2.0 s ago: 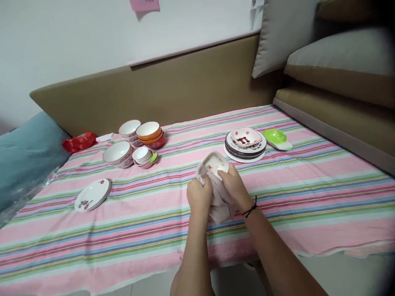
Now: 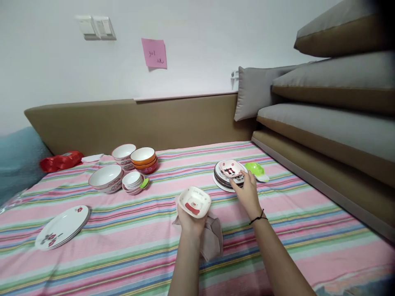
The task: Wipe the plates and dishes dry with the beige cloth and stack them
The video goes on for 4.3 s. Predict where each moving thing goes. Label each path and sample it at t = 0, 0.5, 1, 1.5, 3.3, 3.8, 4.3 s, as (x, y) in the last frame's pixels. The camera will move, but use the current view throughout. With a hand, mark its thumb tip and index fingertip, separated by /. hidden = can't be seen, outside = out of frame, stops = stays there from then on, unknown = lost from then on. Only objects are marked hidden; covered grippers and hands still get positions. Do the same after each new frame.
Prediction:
beige cloth: (210, 237) (210, 237) (210, 237) (210, 237) (203, 234) (201, 230) (202, 247)
white square dish with red motif: (195, 202) (203, 201) (196, 194) (201, 200) hidden (229, 176) hidden
pink square cartoon dish: (231, 169) (230, 171) (213, 188) (211, 194) hidden (231, 168) (231, 168)
left hand: (185, 195)/(191, 189) (190, 195)/(196, 187) (189, 193)/(188, 179) (197, 200)/(196, 181) (185, 200)/(186, 198) (179, 204)/(177, 199) (190, 242)/(177, 241)
right hand: (232, 178)/(239, 170) (220, 162)/(224, 161) (202, 178)/(206, 188) (198, 190)/(203, 188) unknown

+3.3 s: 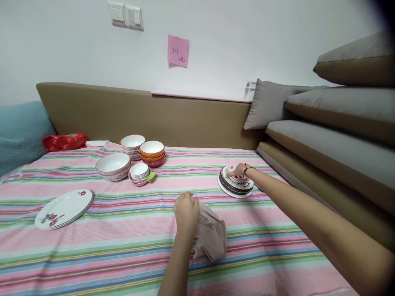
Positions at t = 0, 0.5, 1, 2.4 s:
beige cloth: (209, 233) (205, 229) (212, 244) outside
left hand: (193, 197)/(194, 195) (186, 201)/(184, 196) (201, 238)/(187, 235) outside

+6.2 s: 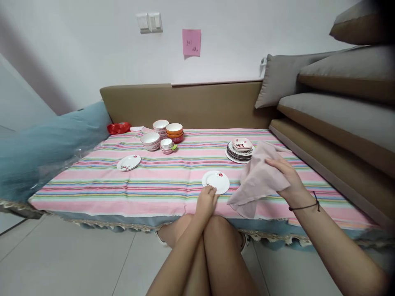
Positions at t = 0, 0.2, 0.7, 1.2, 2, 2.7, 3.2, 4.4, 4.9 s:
beige cloth: (258, 179) (244, 193) (237, 190) (237, 191) (236, 194) (234, 190) (234, 188) (235, 190) (231, 188)
left hand: (215, 194)/(217, 191) (209, 197)/(207, 188) (210, 203)/(211, 190) (208, 203)/(210, 191) (208, 201)/(212, 191) (210, 197)/(214, 195) (209, 198)/(216, 191) (209, 184)/(209, 176) (208, 183)/(208, 176)
right hand: (263, 161)/(261, 154) (229, 176)/(227, 175) (214, 193)/(212, 181) (212, 195)/(211, 182) (221, 197)/(217, 185) (216, 190)/(214, 179) (221, 186)/(219, 175) (222, 194)/(217, 183) (223, 191)/(216, 183)

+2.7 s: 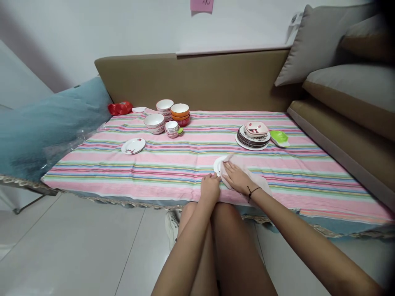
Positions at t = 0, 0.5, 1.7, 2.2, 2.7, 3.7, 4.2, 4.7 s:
beige cloth: (242, 177) (242, 175) (243, 178) (239, 175) (236, 175) (245, 181) (235, 171) (245, 188)
left hand: (217, 183)/(221, 181) (215, 184)/(222, 177) (215, 170)/(216, 162) stops
right hand: (223, 176)/(221, 165) (228, 173)/(227, 161) (229, 181)/(225, 169) (231, 178)/(223, 170) (225, 176)/(218, 169) (239, 182)/(234, 172) (222, 164)/(221, 154) (229, 185)/(228, 173)

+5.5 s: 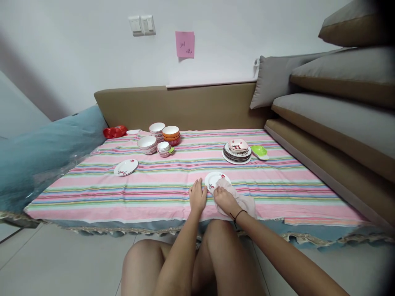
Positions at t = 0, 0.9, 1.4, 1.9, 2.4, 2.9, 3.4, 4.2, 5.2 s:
beige cloth: (236, 201) (232, 199) (224, 194) (221, 193) (211, 184) stops
white round plate with red flowers: (217, 183) (211, 182) (211, 181) (210, 181) (206, 180) stops
right hand: (211, 198)/(211, 189) (204, 193)/(203, 186) (213, 198)/(214, 182) (209, 197)/(211, 180) (208, 195)/(207, 181) unknown

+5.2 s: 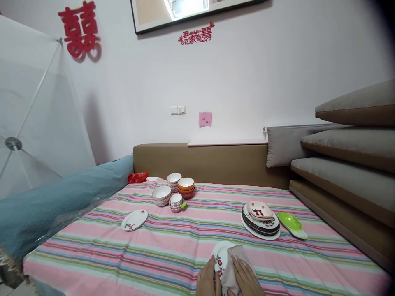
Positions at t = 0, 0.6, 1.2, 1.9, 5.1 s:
beige cloth: (236, 268) (236, 268) (241, 284) outside hidden
white round plate with red flowers: (226, 259) (226, 259) (228, 262) (225, 278) outside
left hand: (215, 273)/(214, 257) (214, 273)/(214, 257) (216, 272)/(215, 256) (213, 262)/(228, 268) outside
right hand: (231, 289)/(228, 263) (232, 288)/(227, 262) (229, 286)/(228, 263) outside/(226, 282) outside

